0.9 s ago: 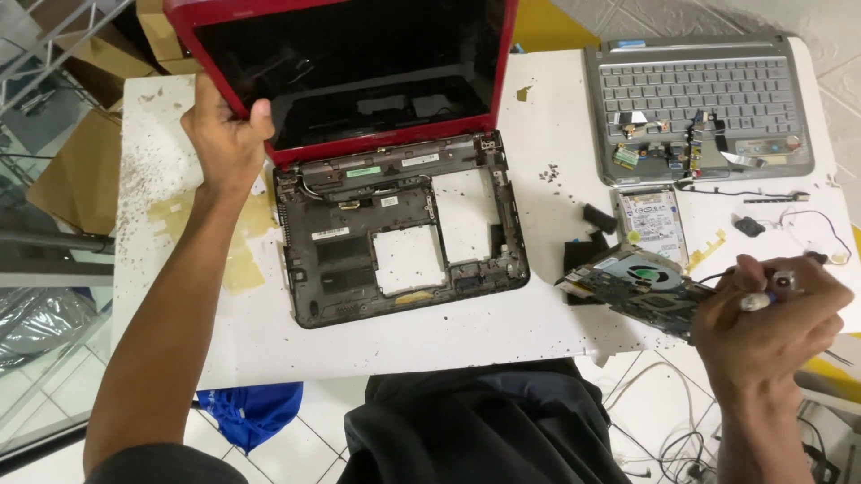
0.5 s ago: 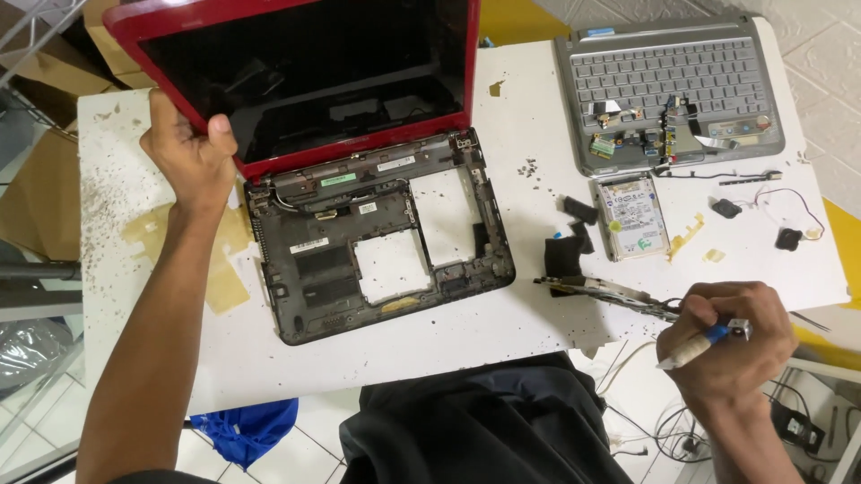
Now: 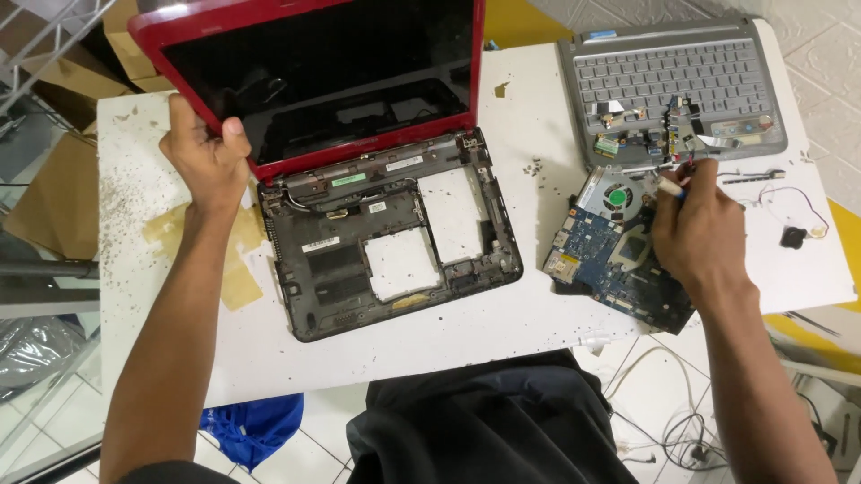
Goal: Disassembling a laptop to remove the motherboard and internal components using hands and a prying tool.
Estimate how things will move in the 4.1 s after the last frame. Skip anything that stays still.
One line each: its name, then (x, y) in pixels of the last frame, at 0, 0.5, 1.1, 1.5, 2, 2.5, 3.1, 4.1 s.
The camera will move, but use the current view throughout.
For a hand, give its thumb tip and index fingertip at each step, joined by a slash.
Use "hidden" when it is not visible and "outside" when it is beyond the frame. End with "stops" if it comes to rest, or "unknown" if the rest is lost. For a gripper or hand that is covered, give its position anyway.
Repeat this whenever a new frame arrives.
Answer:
red laptop with open chassis: (366, 159) (365, 160) (363, 158) (364, 159) (363, 163) (359, 174) (357, 174) (368, 176)
blue motherboard with fan: (622, 250) (611, 249) (597, 260) stops
blue and white hand tool: (675, 188) (643, 193) (503, 71) (517, 60) (591, 24) (493, 26) (497, 25) (504, 35)
yellowish plastic film sheet: (222, 253) (222, 253) (222, 253) (222, 253) (222, 253) (222, 253) (206, 258) (163, 210)
left hand: (235, 122)/(218, 110) (234, 128)/(217, 110) (232, 131)/(217, 115) (234, 130)/(220, 117) (229, 136)/(220, 121) outside/(65, 109) (208, 289)/(194, 275) (186, 238)/(154, 221)
right hand: (671, 191)/(682, 184) (660, 185)/(656, 190) (522, 69)/(479, 56) (527, 51)/(504, 41) (530, 47)/(532, 49) (444, 36)/(490, 62) (448, 40)/(496, 66) (458, 35)/(484, 63)

